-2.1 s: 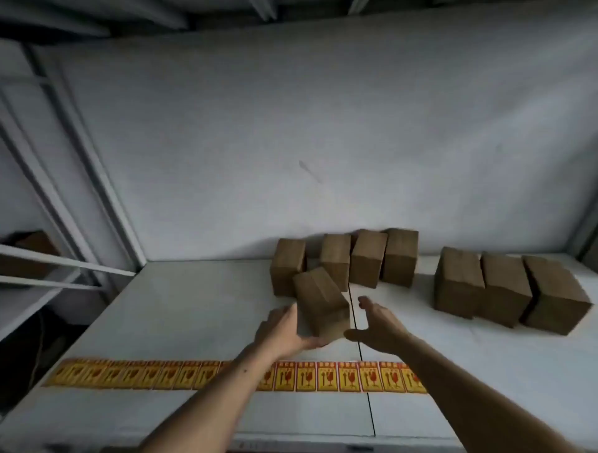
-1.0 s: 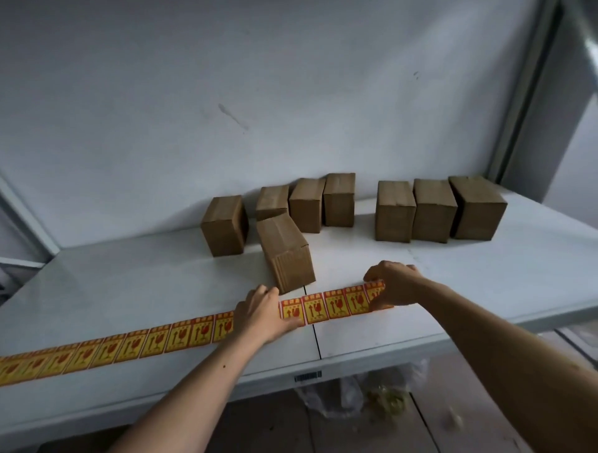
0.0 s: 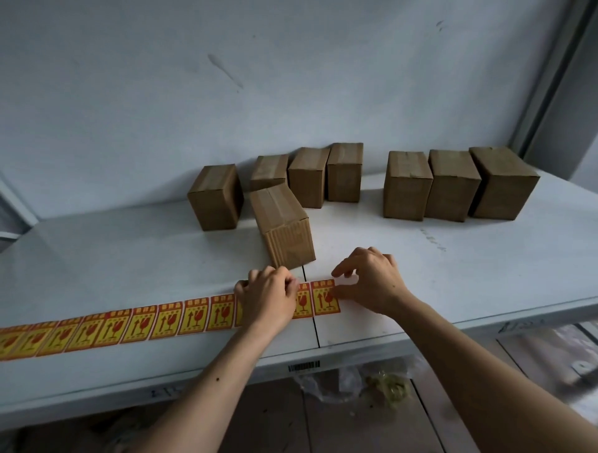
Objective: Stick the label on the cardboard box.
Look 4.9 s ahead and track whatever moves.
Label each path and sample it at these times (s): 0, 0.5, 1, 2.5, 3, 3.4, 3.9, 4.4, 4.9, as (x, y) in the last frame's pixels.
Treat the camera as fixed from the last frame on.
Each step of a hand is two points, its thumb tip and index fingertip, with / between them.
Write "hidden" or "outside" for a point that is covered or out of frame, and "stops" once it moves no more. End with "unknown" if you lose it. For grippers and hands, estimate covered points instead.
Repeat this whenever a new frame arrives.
brown cardboard box: (282, 226) (282, 226) (282, 226) (282, 226) (282, 226) (282, 226) (282, 226) (180, 249) (131, 227)
strip of yellow fragile labels: (168, 319) (168, 318) (147, 308) stops
yellow and red fragile label: (325, 297) (324, 297) (309, 211) (274, 197) (270, 198) (276, 201) (279, 199) (169, 223) (124, 204)
left hand: (295, 276)/(292, 282) (308, 289)/(304, 274) (296, 262)/(286, 263) (286, 214)/(258, 194) (288, 217)/(257, 195) (290, 216)/(260, 195) (287, 226)/(271, 202) (196, 257)/(164, 223) (197, 203)/(184, 177)
right hand: (326, 284)/(330, 265) (322, 282)/(325, 277) (320, 211)/(324, 207) (277, 195)/(280, 178) (271, 206)/(264, 198) (278, 198)/(278, 190) (296, 216)/(288, 199) (199, 231)/(192, 222) (218, 210)/(229, 196)

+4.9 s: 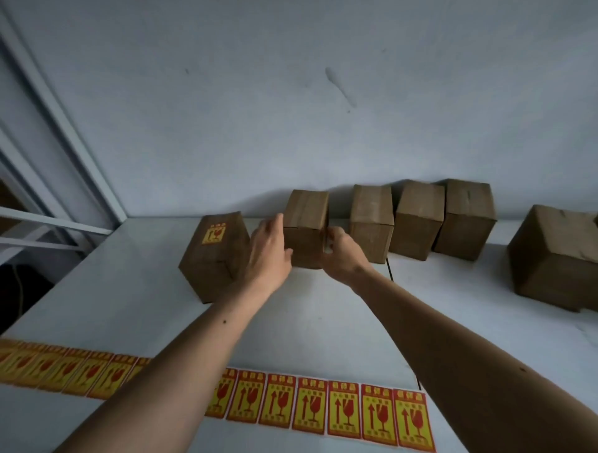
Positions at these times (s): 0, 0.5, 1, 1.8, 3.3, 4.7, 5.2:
brown cardboard box: (306, 228) (317, 256) (366, 288) stops
strip of yellow fragile labels: (215, 392) (215, 392) (215, 392) (241, 423) (233, 396) stops
yellow and red fragile label: (413, 419) (413, 419) (413, 419) (417, 419) (369, 254) (364, 257) (363, 261)
left hand: (291, 246)/(280, 212) (311, 284)/(297, 271) (369, 393)/(348, 344) (384, 373)/(387, 358) (392, 305)/(329, 263) (383, 282)/(341, 263) (381, 284)/(341, 263)
right hand: (311, 254)/(322, 235) (336, 284)/(342, 251) (396, 367)/(398, 336) (401, 396)/(393, 383) (367, 249)/(360, 232) (360, 259)/(355, 239) (360, 265)/(348, 249)

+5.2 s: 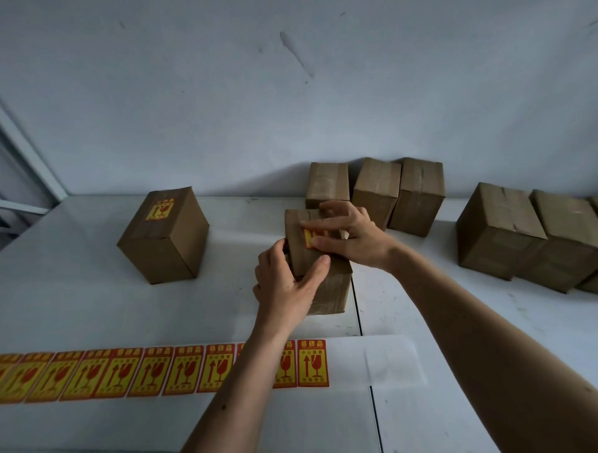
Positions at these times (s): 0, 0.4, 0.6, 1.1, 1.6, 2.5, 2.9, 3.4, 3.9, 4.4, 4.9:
brown cardboard box: (319, 262) (319, 262) (319, 262) (319, 262) (303, 261) (259, 205) stops
brown cardboard box: (327, 184) (327, 184) (327, 184) (327, 184) (327, 184) (327, 198) (323, 235) (324, 251) stops
strip of yellow fragile labels: (168, 370) (168, 370) (168, 370) (168, 370) (168, 370) (168, 370) (168, 370) (144, 402) (145, 393) (154, 370) (154, 370)
yellow and red fragile label: (315, 235) (317, 234) (315, 232) (316, 235) (302, 233) (261, 182) stops
yellow and red fragile label: (313, 363) (313, 363) (313, 363) (313, 363) (313, 363) (313, 363) (313, 363) (313, 363) (310, 359) (351, 258) (319, 214)
left hand: (329, 257)/(294, 238) (329, 257)/(294, 239) (334, 259)/(296, 237) (334, 262)/(296, 237) (311, 273)/(276, 247) (314, 227)/(302, 194) (304, 264)/(298, 228) (298, 357)/(295, 320) (296, 356)/(298, 328) (303, 306)/(288, 282) (334, 245)/(298, 226)
right hand: (311, 239)/(301, 224) (322, 226)/(322, 214) (300, 234)/(317, 212) (301, 212)/(322, 208) (331, 282)/(320, 248) (335, 229)/(348, 204) (336, 260)/(350, 233) (332, 347)/(328, 338) (324, 338)/(323, 336) (360, 257)/(368, 248) (326, 205)/(330, 198)

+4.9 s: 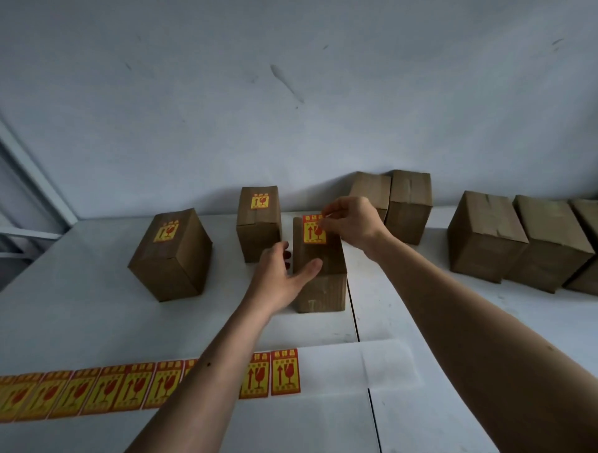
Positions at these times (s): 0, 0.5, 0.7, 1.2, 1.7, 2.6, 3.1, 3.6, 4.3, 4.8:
brown cardboard box: (320, 263) (320, 263) (320, 263) (320, 263) (320, 263) (320, 263) (299, 219) (297, 212) stops
brown cardboard box: (370, 193) (370, 193) (370, 193) (370, 193) (370, 193) (370, 193) (370, 193) (366, 207) (358, 264) (352, 273)
strip of yellow fragile labels: (163, 384) (163, 384) (163, 384) (163, 384) (163, 384) (163, 384) (163, 384) (163, 384) (163, 384) (137, 401)
yellow and red fragile label: (314, 229) (316, 233) (316, 234) (317, 234) (315, 239) (313, 229) (295, 196) stops
left hand: (327, 259)/(295, 241) (325, 260)/(297, 245) (325, 259)/(298, 245) (319, 231)/(293, 231) (312, 238)/(298, 240) (296, 228)/(287, 233) (263, 237)/(262, 208) (347, 223)/(337, 202) (344, 279)/(327, 254) (303, 388)/(285, 327)
right hand: (320, 221)/(323, 213) (322, 224)/(326, 216) (322, 225)/(325, 216) (321, 230)/(325, 216) (316, 231)/(305, 222) (326, 272)/(322, 240) (310, 224)/(307, 210) (375, 216)/(392, 211) (366, 277)/(388, 261) (355, 348)/(363, 344)

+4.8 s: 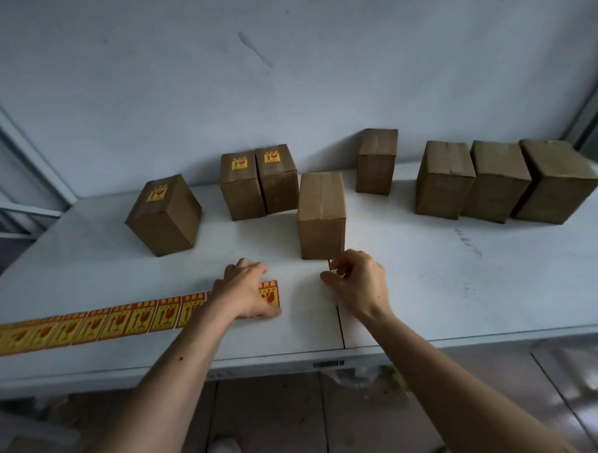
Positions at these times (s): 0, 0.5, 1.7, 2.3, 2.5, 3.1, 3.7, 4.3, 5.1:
brown cardboard box: (321, 215) (321, 215) (321, 215) (321, 215) (321, 215) (321, 215) (334, 197) (319, 177) (316, 161)
brown cardboard box: (377, 162) (377, 162) (377, 162) (377, 162) (377, 162) (377, 162) (377, 162) (377, 157) (375, 191)
strip of yellow fragile labels: (142, 318) (169, 316) (183, 296) stops
yellow and red fragile label: (268, 295) (296, 288) (319, 181) (319, 189) (322, 190) (320, 192) (333, 174) (323, 162) (313, 149)
left hand: (282, 307)/(267, 265) (320, 301)/(303, 272) (305, 197)/(296, 180) (311, 197)/(304, 182) (315, 192)/(304, 182) (314, 191)/(315, 176) (333, 203)/(326, 179) (333, 168)/(331, 142) (362, 198)/(355, 184)
right hand: (325, 273)/(331, 270) (304, 284)/(306, 272) (322, 175)/(328, 171) (320, 182)/(325, 175) (323, 186)/(328, 173) (324, 192)/(323, 179) (340, 207)/(345, 188) (374, 156)/(364, 132) (374, 196)/(395, 181)

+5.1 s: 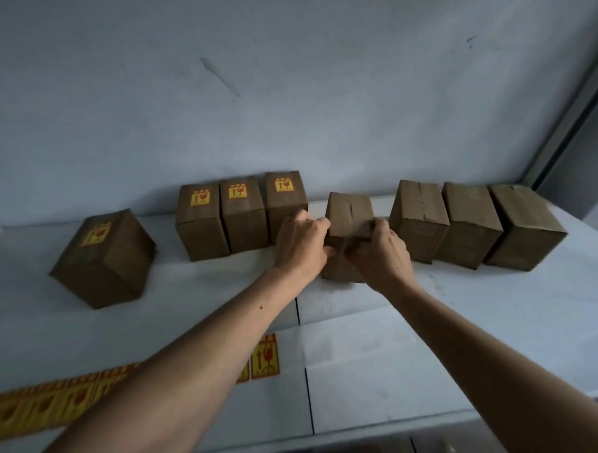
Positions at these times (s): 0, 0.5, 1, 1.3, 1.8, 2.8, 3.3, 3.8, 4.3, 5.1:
brown cardboard box: (349, 235) (292, 274) (276, 269) (276, 269) (276, 269) (276, 269) (276, 269) (276, 269) (276, 269) (330, 260)
strip of yellow fragile labels: (112, 383) (112, 383) (111, 387) (109, 389) (111, 396) (106, 400) stops
yellow and red fragile label: (265, 356) (265, 356) (265, 356) (264, 355) (268, 358) (272, 242) (275, 241) (276, 241) (277, 245) (330, 238)
left hand: (334, 247)/(327, 230) (277, 293)/(270, 264) (256, 353)/(245, 313) (258, 350)/(251, 331) (251, 332)/(248, 328) (271, 282)/(244, 249) (273, 265)/(253, 242) (272, 239)/(255, 239) (273, 245)/(250, 239) (333, 279)/(312, 239)
right hand: (347, 245)/(369, 227) (291, 288)/(317, 252) (287, 329)/(291, 317) (277, 339)/(277, 328) (275, 339)/(276, 324) (285, 234)/(290, 231) (279, 231)/(280, 229) (277, 237)/(280, 227) (267, 224)/(283, 217) (335, 263)/(350, 235)

